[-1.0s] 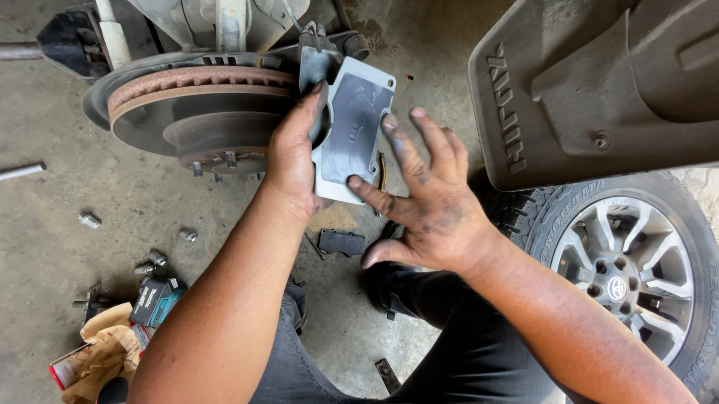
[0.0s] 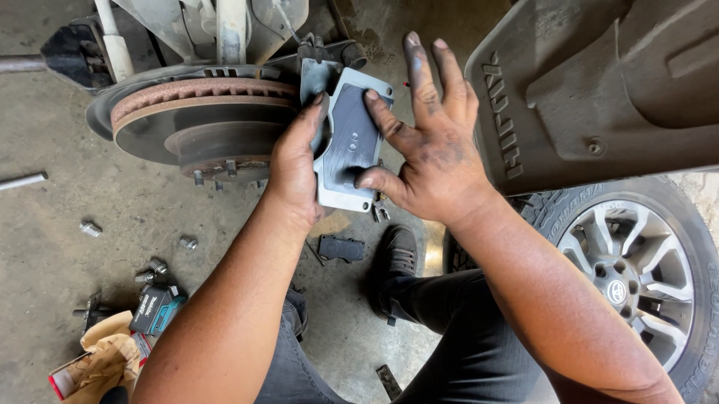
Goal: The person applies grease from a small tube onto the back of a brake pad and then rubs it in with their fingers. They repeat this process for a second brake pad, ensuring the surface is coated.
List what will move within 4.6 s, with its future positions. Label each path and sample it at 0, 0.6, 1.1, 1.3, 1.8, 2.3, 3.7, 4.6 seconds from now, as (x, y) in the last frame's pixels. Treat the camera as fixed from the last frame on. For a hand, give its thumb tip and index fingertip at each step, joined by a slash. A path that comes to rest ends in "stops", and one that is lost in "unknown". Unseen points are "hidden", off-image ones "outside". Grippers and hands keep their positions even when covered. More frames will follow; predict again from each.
light grey brake pad with dark backing: (354, 140) (352, 138) (355, 140) (353, 145) (352, 137) (348, 135) (396, 156) (375, 160)
thin grey metal shim with two circular marks: (319, 103) (317, 101) (321, 104) (322, 106) (314, 100) (311, 99) (352, 140) (381, 154)
left hand: (319, 102)/(349, 99) (316, 101)/(345, 95) (321, 102)/(352, 98) (323, 103)/(347, 93) (320, 97)/(358, 96) (316, 98)/(349, 97) (368, 115)/(373, 120) (378, 137)/(362, 119)
right hand: (362, 190)/(361, 94) (378, 183)/(377, 97) (362, 186)/(365, 87) (342, 192)/(338, 87) (357, 273)/(334, 182) (358, 271)/(340, 184) (460, 142)/(411, 145) (408, 180)/(418, 139)

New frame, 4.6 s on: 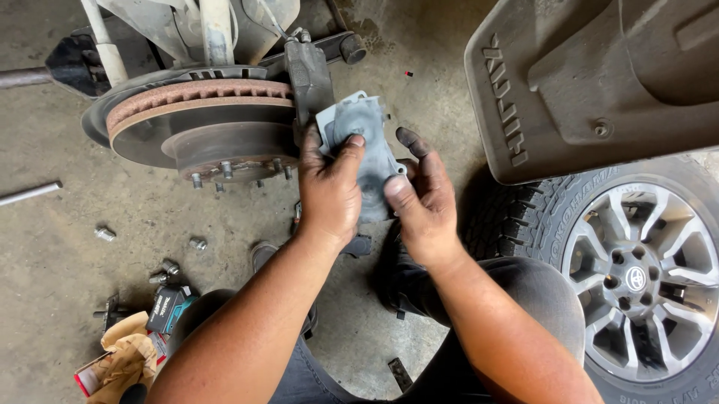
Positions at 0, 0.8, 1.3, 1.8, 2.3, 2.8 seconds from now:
light grey brake pad with dark backing: (362, 160) (350, 164) (367, 177) (374, 189) (383, 190) (375, 170)
thin grey metal shim with two circular marks: (367, 155) (369, 153) (391, 191) (381, 190) (383, 190) (372, 170)
left hand: (363, 138)/(346, 121) (343, 122)/(332, 105) (337, 128)/(348, 99) (384, 192)/(389, 150) (387, 178)/(392, 150) (384, 158)/(379, 132)
right hand: (395, 180)/(406, 136) (413, 165)/(429, 130) (435, 178)/(440, 162) (421, 162)/(440, 123) (432, 152)/(429, 129) (415, 174)/(423, 140)

